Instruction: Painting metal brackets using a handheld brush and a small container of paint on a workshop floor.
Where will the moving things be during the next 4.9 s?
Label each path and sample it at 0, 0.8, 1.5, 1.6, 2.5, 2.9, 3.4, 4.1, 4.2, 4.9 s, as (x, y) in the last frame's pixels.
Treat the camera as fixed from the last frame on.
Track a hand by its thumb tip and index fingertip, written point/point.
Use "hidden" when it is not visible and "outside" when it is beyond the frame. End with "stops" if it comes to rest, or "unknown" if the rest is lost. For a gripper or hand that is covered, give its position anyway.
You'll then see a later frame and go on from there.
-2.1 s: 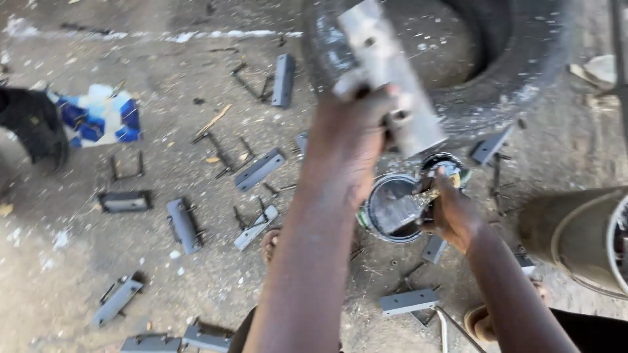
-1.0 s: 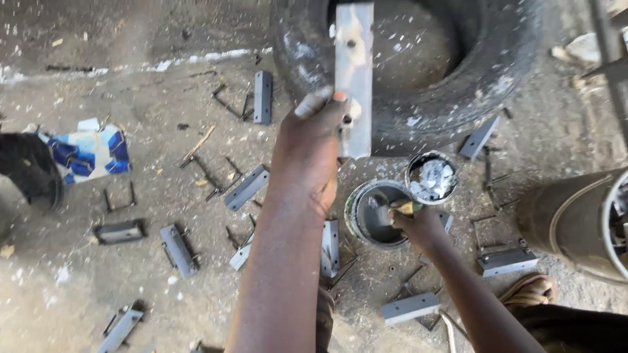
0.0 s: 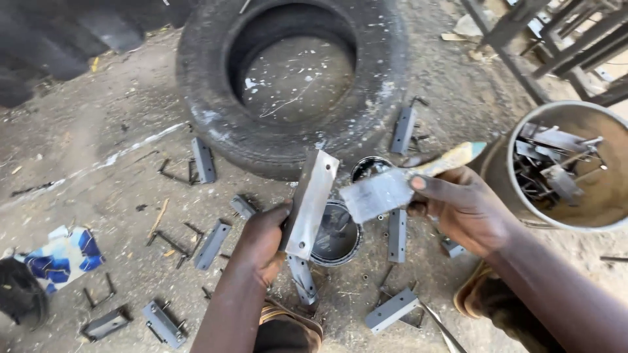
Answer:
metal angle bracket with holes: (311, 205) (347, 189) (355, 185) (353, 182) (362, 179) (368, 188) (298, 149) (315, 156) (338, 164) (300, 152)
paintbrush with yellow and green handle: (410, 180) (466, 132) (478, 94) (473, 101) (441, 158) (488, 119) (431, 230) (433, 196) (454, 158) (443, 155)
left hand: (292, 204)/(308, 206) (335, 196)/(342, 187) (336, 196)/(337, 188) (334, 194)/(331, 185) (340, 191)/(348, 177) (350, 196)/(353, 185) (285, 168)/(288, 160) (296, 175)/(300, 162) (313, 180)/(324, 165) (292, 171)/(289, 157)
right hand: (418, 182)/(408, 177) (445, 145)/(445, 128) (477, 98)/(476, 83) (463, 115)/(461, 94) (429, 151)/(425, 145) (453, 148)/(447, 129) (403, 253)/(385, 232) (424, 217)/(413, 199) (438, 185)/(427, 172) (448, 172)/(451, 158)

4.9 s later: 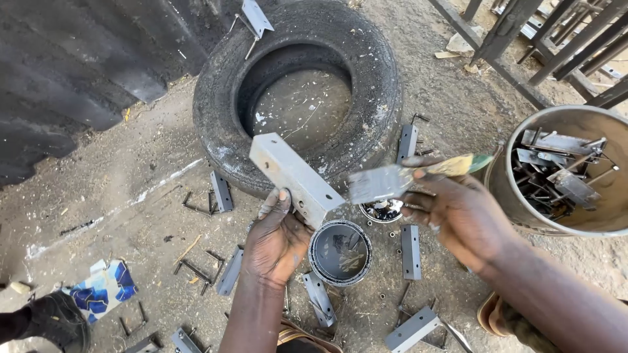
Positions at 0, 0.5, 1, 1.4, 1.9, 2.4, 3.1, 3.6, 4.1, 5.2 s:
metal angle bracket with holes: (295, 180) (285, 177) (336, 204) (333, 213) (327, 186) (356, 192) (352, 189) (361, 186) (353, 186) (353, 182)
paintbrush with yellow and green handle: (419, 176) (423, 170) (438, 160) (453, 146) (450, 143) (405, 164) (412, 155) (418, 152) (417, 164) (368, 216)
left hand: (289, 198)/(287, 186) (282, 195)/(278, 192) (334, 221)/(330, 204) (335, 232)/(331, 221) (329, 228)/(324, 214) (345, 232)/(347, 232) (331, 226)/(339, 219) (332, 221)/(335, 210) (323, 219)/(323, 206) (323, 209)/(327, 208)
right hand: (426, 191)/(426, 177) (435, 178)/(437, 176) (426, 168)/(416, 155) (444, 151)/(437, 139) (446, 146)/(433, 136) (403, 166)/(397, 158) (403, 165)/(395, 158) (411, 158)/(406, 158) (394, 189)/(389, 182) (382, 220)/(368, 217)

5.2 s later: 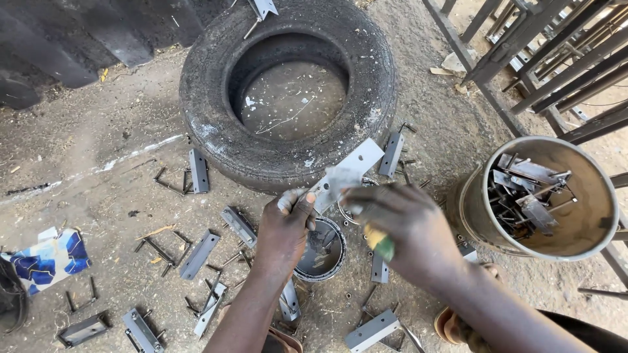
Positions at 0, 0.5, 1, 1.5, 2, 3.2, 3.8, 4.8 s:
metal angle bracket with holes: (344, 176) (328, 177) (338, 181) (343, 177) (355, 174) (339, 174) (338, 172) (333, 165)
paintbrush with yellow and green handle: (359, 209) (353, 230) (388, 187) (374, 191) (384, 184) (449, 143) (459, 122) (368, 240)
left hand: (312, 199)/(314, 199) (299, 192)/(302, 217) (306, 196)/(313, 212) (302, 201)/(311, 200) (307, 200)/(315, 197) (297, 199)/(297, 200) (295, 211)/(291, 221) (297, 193)/(300, 203)
right hand: (373, 215)/(360, 210) (353, 239)/(332, 227) (374, 215)/(367, 207) (375, 195)/(367, 183) (388, 183)/(380, 172) (431, 159)/(428, 139) (434, 145)/(433, 132) (381, 237)/(351, 223)

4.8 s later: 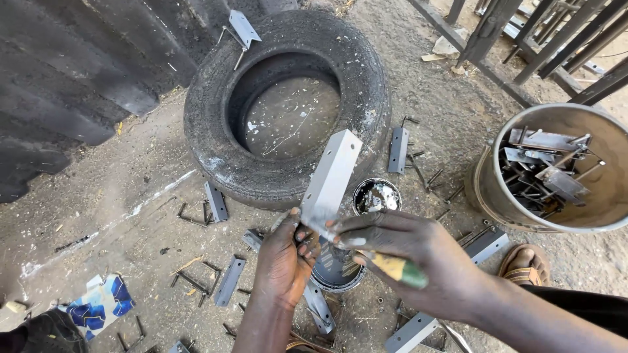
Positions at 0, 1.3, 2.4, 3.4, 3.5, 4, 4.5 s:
metal angle bracket with holes: (329, 179) (304, 217) (86, 294) (237, 264) (234, 254) (236, 255) (205, 259)
paintbrush with yellow and green handle: (365, 253) (406, 175) (277, 279) (242, 275) (247, 270) (259, 279) (338, 243)
left hand: (299, 213)/(304, 222) (272, 229)/(281, 236) (73, 339)/(92, 336) (227, 289)/(237, 283) (232, 283)/(239, 277) (240, 268)/(257, 283) (200, 287)/(218, 290)
right hand: (379, 247)/(345, 239) (394, 194)/(411, 205) (279, 292)/(284, 284) (231, 282)/(242, 281) (237, 277)/(252, 278) (258, 271)/(260, 269) (309, 236)/(333, 232)

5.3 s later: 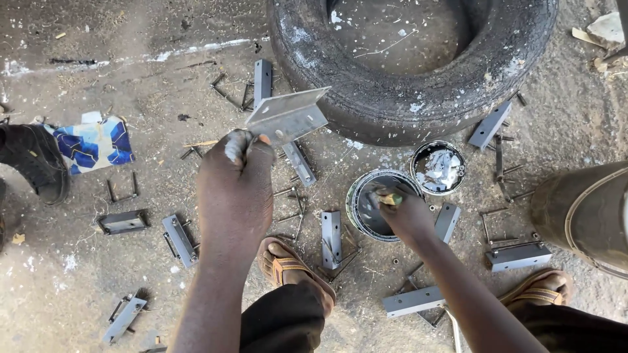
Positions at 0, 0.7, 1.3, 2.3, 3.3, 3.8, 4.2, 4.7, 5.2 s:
metal angle bracket with holes: (287, 117) (409, 120) (514, 134) (417, 155) (414, 153) (422, 140) (451, 134) (466, 137) (472, 153)
paintbrush with yellow and green handle: (386, 199) (588, 134) outside (533, 161) (556, 146) (527, 141) (568, 124) (607, 120) (538, 144)
left hand: (257, 146)/(268, 168) (369, 149)/(370, 165) (460, 158)/(463, 170) (370, 181)/(373, 182) (374, 183)/(375, 178) (387, 167)/(388, 174) (408, 160)/(408, 170) (415, 152)/(424, 177) (421, 160)/(434, 180)
right hand: (378, 210)/(380, 200) (596, 142)/(598, 143) outside (542, 172)/(529, 155) (533, 159)/(515, 141) (511, 152)/(502, 125) (555, 136)/(553, 109) (577, 143)/(565, 124) (546, 151)/(539, 123)

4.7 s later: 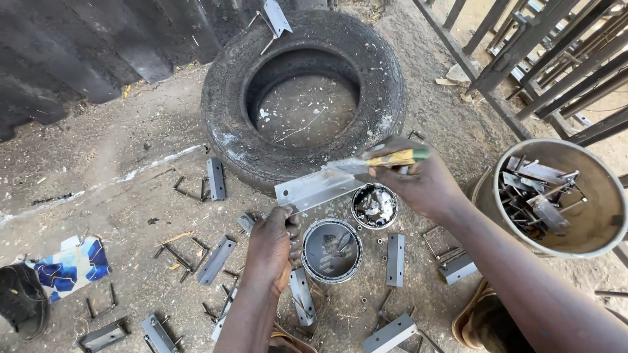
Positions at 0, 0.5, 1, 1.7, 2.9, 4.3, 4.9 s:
metal angle bracket with holes: (318, 189) (330, 198) (328, 199) (303, 181) (311, 182) (309, 189) (289, 174)
paintbrush with yellow and green handle: (377, 162) (341, 186) (357, 163) (365, 155) (372, 156) (363, 164) (398, 140)
left hand: (289, 208)/(297, 224) (297, 212)/(309, 223) (300, 216)/(300, 230) (272, 206)/(274, 220) (276, 208)/(277, 221) (277, 210)/(276, 225) (256, 202)/(260, 216)
right hand: (366, 179)/(360, 169) (346, 190)/(337, 174) (345, 183)/(346, 165) (361, 173)/(358, 163) (370, 167)/(367, 157) (349, 183)/(345, 171) (389, 151)/(392, 141)

